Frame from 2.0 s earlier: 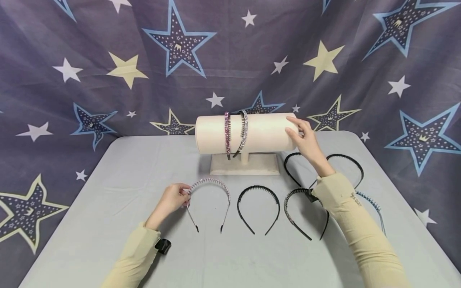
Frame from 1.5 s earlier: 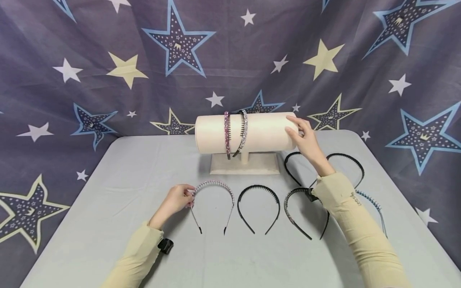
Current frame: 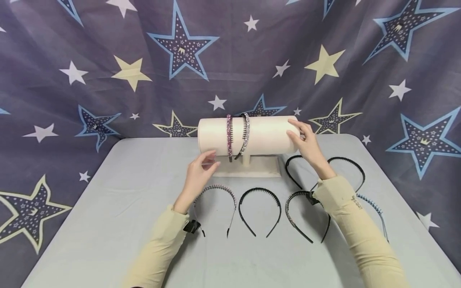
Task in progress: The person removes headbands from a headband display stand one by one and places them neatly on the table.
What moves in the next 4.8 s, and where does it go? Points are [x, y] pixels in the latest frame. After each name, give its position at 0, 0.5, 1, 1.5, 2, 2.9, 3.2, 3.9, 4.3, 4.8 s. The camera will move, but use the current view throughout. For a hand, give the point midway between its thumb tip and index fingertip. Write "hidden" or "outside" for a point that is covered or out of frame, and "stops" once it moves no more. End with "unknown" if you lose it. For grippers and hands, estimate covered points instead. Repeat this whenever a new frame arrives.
black headband with magenta rhinestones: [230, 134] [230, 134] [230, 132] [230, 131] [228, 131] [218, 130] [212, 130] [200, 129] [194, 127] [185, 124]
left hand: [214, 157] [222, 147] [225, 142] [225, 140] [224, 141] [213, 144] [207, 144] [197, 146] [191, 146] [181, 146]

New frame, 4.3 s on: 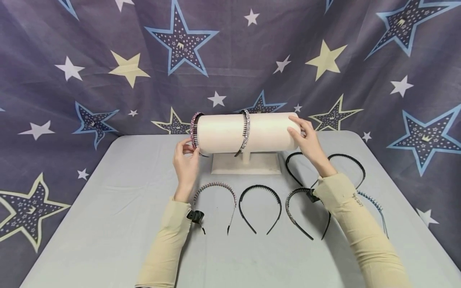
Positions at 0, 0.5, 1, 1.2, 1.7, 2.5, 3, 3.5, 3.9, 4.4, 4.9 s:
black headband with magenta rhinestones: [194, 124] [185, 121] [182, 119] [181, 116] [179, 115] [169, 124] [166, 131] [170, 135] [172, 138] [176, 141] [176, 144]
left hand: [190, 144] [180, 144] [175, 141] [174, 140] [167, 141] [148, 149] [143, 153] [148, 153] [149, 155] [153, 157] [153, 158]

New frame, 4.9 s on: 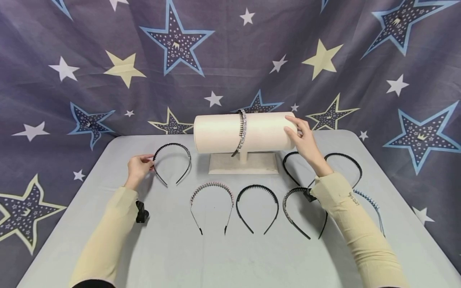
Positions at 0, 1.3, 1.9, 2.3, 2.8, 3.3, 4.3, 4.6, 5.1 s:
black headband with magenta rhinestones: [172, 144] [175, 150] stops
left hand: [149, 159] [152, 162] [150, 162] [152, 159] [160, 155] [176, 151] [226, 147] [233, 145] [238, 142]

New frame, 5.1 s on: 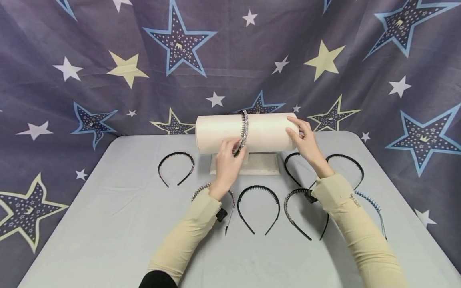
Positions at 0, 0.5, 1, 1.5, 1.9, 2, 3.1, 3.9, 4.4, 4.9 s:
black headband with silver rhinestones: [246, 129] [246, 128] [245, 128] [239, 127] [234, 127] [233, 127] [213, 126] [198, 125] [194, 123] [186, 120]
left hand: [239, 142] [241, 141] [240, 140] [235, 141] [228, 142] [227, 142] [209, 145] [195, 146] [191, 146] [182, 146]

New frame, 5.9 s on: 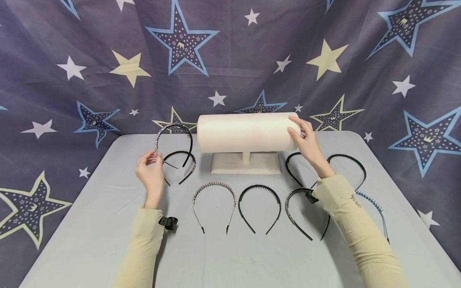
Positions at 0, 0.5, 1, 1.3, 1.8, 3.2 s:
black headband with silver rhinestones: [172, 125] [167, 132] [161, 143] [161, 153] [163, 165] [162, 186]
left hand: [153, 151] [144, 156] [136, 165] [137, 172] [138, 184] [137, 206]

